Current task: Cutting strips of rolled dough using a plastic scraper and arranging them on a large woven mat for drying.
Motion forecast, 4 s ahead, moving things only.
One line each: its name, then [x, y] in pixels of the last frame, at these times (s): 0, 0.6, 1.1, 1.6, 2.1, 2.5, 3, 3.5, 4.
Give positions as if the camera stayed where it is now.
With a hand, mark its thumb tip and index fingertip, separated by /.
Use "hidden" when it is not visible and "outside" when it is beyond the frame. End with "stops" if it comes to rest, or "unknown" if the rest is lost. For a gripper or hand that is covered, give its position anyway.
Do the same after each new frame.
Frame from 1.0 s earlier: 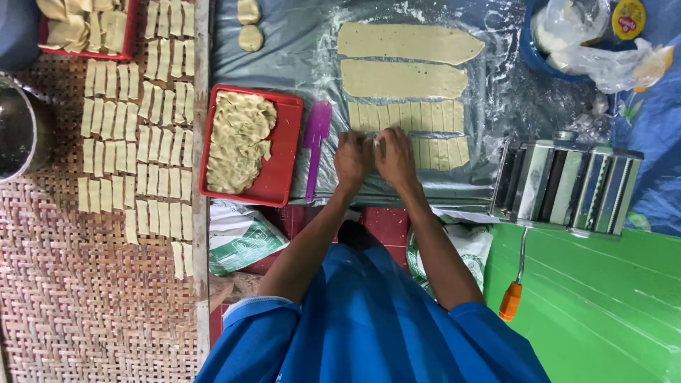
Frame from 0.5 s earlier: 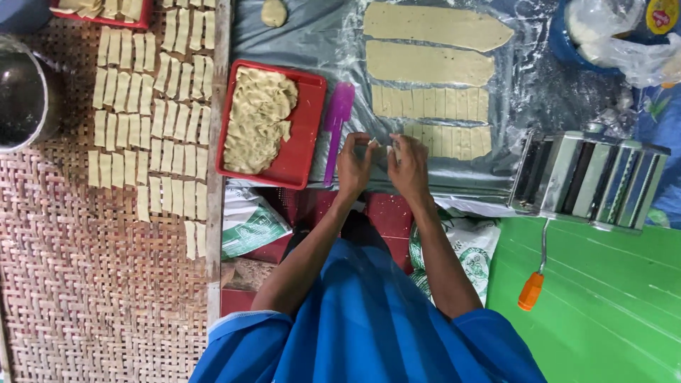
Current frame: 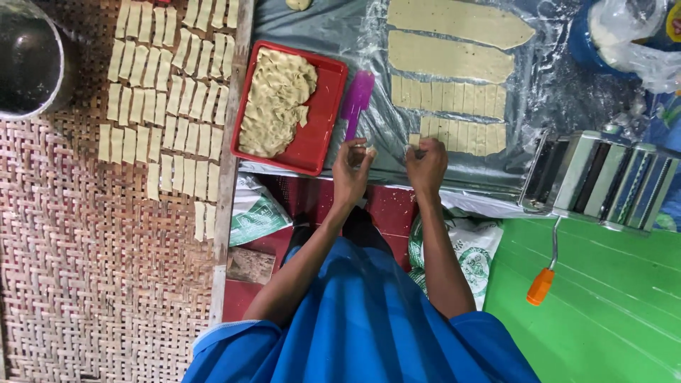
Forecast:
small pale dough strip: [370, 152] [358, 164] hidden hidden hidden hidden [195, 222] [202, 205] [210, 191]
small pale dough strip: [414, 143] [393, 166] [259, 225] [173, 228] stops
left hand: [373, 153]/[364, 141] [356, 158]/[359, 154] [284, 216]/[299, 215] [221, 222]/[224, 222] [221, 214]/[220, 216] [219, 220]/[214, 223] [178, 224]/[134, 213] [201, 213]/[172, 205] [204, 205]/[188, 201]
right hand: [410, 150]/[419, 144] [399, 160]/[395, 155] [296, 219]/[290, 201] [227, 192]/[226, 184] [221, 188]/[220, 185] [220, 192]/[218, 183] [211, 221]/[214, 217] [213, 192]/[214, 185] [219, 176]/[216, 173]

